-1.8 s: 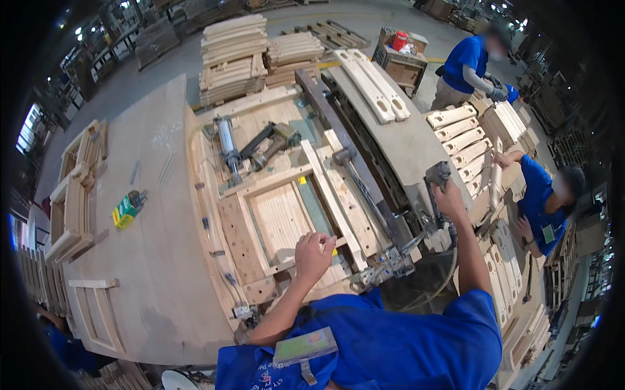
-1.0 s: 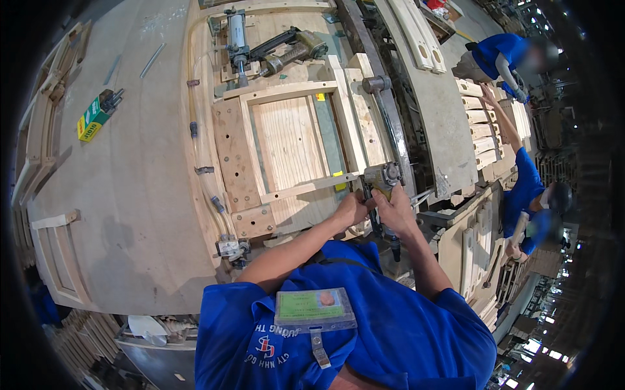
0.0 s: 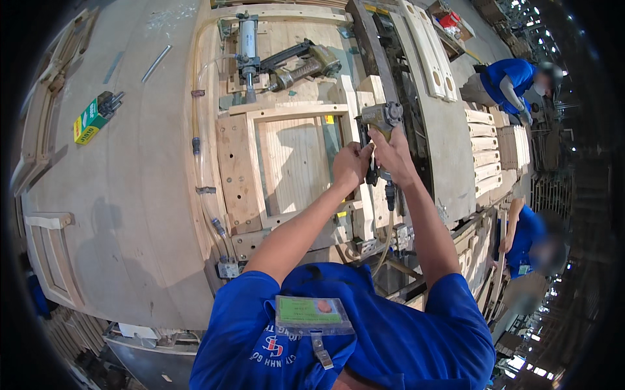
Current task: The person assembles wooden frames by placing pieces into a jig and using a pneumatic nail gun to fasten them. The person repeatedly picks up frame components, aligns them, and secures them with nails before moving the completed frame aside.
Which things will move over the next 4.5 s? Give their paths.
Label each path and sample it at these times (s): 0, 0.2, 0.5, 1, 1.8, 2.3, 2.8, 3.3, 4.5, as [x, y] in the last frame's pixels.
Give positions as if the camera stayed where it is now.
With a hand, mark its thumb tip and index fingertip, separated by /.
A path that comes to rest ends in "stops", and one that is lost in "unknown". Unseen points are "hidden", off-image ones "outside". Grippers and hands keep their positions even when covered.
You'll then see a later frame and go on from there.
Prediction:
pneumatic nail gun with air hose: [379, 132] [374, 118] [372, 117] [373, 114] [275, 106] [289, 130] [288, 212] [284, 215] [464, 182]
left hand: [372, 146]/[362, 157] [365, 133]/[357, 143] [364, 133]/[356, 142] [367, 129]/[360, 140] [289, 117]/[293, 118] [306, 134]/[309, 135] [320, 207]/[329, 203] [324, 206]/[330, 209] [272, 249]/[273, 248]
right hand: [372, 129]/[376, 126] [364, 115]/[370, 115] [362, 115]/[368, 116] [363, 117]/[367, 114] [285, 116]/[281, 100] [298, 140]/[289, 119] [303, 221]/[286, 204] [299, 220]/[283, 204] [454, 176]/[463, 164]

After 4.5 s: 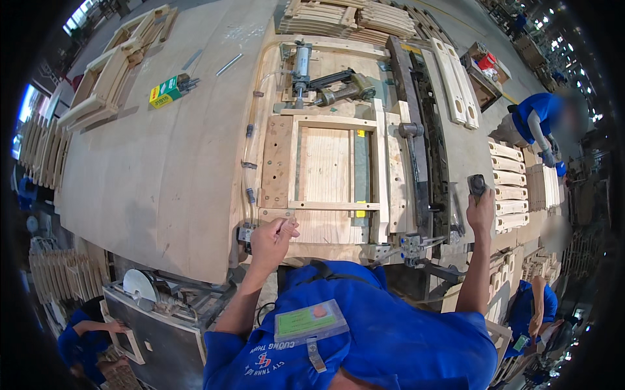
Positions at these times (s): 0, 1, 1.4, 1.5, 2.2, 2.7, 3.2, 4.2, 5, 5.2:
wooden frame: [337, 166] [336, 165] [335, 165] [349, 163] [184, 175] [78, 176] stops
wooden frame: hidden hidden hidden hidden hidden hidden hidden [417, 349] [427, 213] [381, 172]
left hand: [291, 224]/[293, 227] [340, 215]/[336, 202] [350, 210]/[349, 200] [367, 205]/[367, 191] [226, 214]/[213, 206] [115, 164]/[110, 163] [325, 230]/[322, 225] [400, 297]/[399, 291] [410, 264]/[405, 247] [387, 241]/[385, 220]
right hand: [472, 196]/[481, 185] [414, 259]/[411, 258] [434, 247]/[430, 248] [442, 244]/[438, 241] [395, 234]/[395, 228] [379, 249]/[382, 244] [354, 277]/[358, 267] [447, 343]/[447, 342] [497, 208]/[500, 205] [450, 165]/[462, 162]

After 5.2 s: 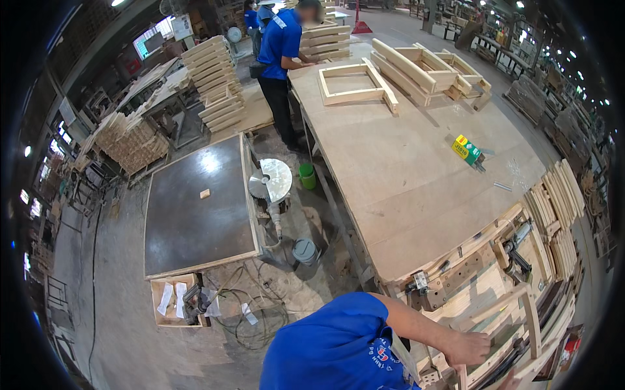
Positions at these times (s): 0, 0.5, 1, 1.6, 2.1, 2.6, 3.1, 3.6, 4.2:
wooden frame: [493, 336] [482, 319] [478, 310] [481, 310] [487, 308] [487, 308] [488, 309] [484, 309] [482, 309]
left hand: [456, 372]/[472, 360] [453, 339]/[457, 333] [449, 335]/[453, 326] [447, 324]/[448, 321] [449, 323]/[451, 321] [445, 305]/[454, 299] [469, 324]/[467, 321] stops
right hand: [514, 371]/[515, 378] [502, 336]/[509, 340] [495, 323]/[504, 330] [470, 335]/[483, 337] [454, 332]/[456, 331] [452, 333]/[455, 331] outside [485, 370]/[493, 371] unknown

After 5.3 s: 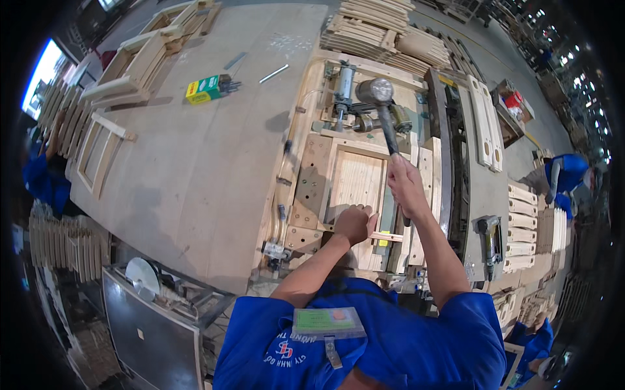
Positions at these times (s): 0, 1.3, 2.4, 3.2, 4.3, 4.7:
pneumatic nail gun with air hose: [489, 240] [483, 244] [431, 241] [433, 168] [361, 139] [373, 153]
dark-handled mallet: [385, 122] [445, 189] stops
left hand: [377, 214]/[368, 213] [402, 257]/[398, 252] [420, 252]/[407, 261] [422, 184]/[415, 193] [370, 154]/[373, 156] [375, 172]/[377, 175]
right hand: [397, 160]/[394, 180] [483, 245]/[484, 245] [424, 241]/[427, 237] [423, 166]/[430, 167] [359, 148]/[360, 133] [367, 164]/[365, 149]

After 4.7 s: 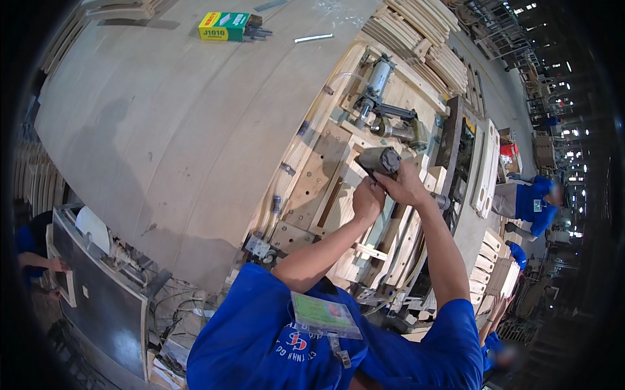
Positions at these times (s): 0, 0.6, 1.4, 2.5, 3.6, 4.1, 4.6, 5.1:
pneumatic nail gun with air hose: [383, 166] [344, 224] [410, 248] [456, 271] stops
wooden frame: [359, 200] [359, 200] [359, 200] [367, 200] [191, 174] [76, 85] stops
left hand: [374, 183]/[373, 185] [353, 237]/[358, 241] [350, 256]/[349, 247] [344, 244]/[343, 231] [228, 238]/[213, 223] [149, 121]/[139, 106] [365, 261]/[365, 253] [387, 322]/[388, 319]
right hand: [376, 178]/[377, 159] [343, 240]/[339, 223] [406, 261]/[408, 248] [397, 311]/[396, 304] [405, 285]/[400, 279] [380, 296]/[377, 291] [360, 338]/[362, 330] [390, 384]/[395, 382]

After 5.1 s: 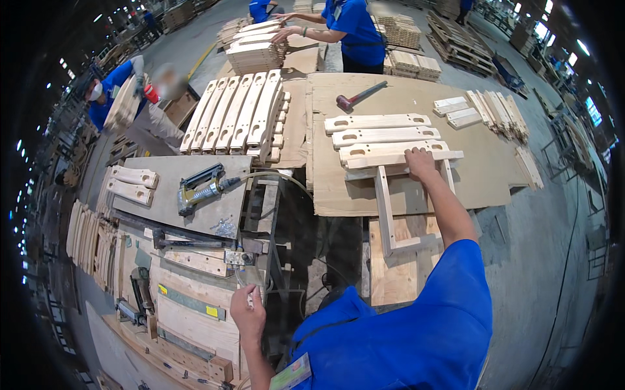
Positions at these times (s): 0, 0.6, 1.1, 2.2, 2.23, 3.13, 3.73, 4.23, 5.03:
dark-handled mallet: [183, 243] [183, 243] [183, 243] [183, 243] [183, 243] [183, 243] [169, 264] [219, 305] [106, 307]
wooden frame: [415, 200] [364, 197] [170, 325] [175, 332] [176, 329] [172, 328] [173, 332] [171, 331] [171, 337]
left hand: [254, 291]/[252, 289] [247, 301]/[244, 299] [243, 327]/[225, 320] [223, 335]/[217, 335] [224, 336]/[217, 335] [202, 319]/[206, 321] stops
right hand: [410, 164]/[407, 155] [385, 154]/[387, 140] [191, 241]/[194, 216] [216, 315]/[204, 309] [228, 324]/[217, 321] [213, 258]/[197, 245] [178, 269]/[185, 270] [225, 313]/[240, 309] [115, 316]/[131, 320]

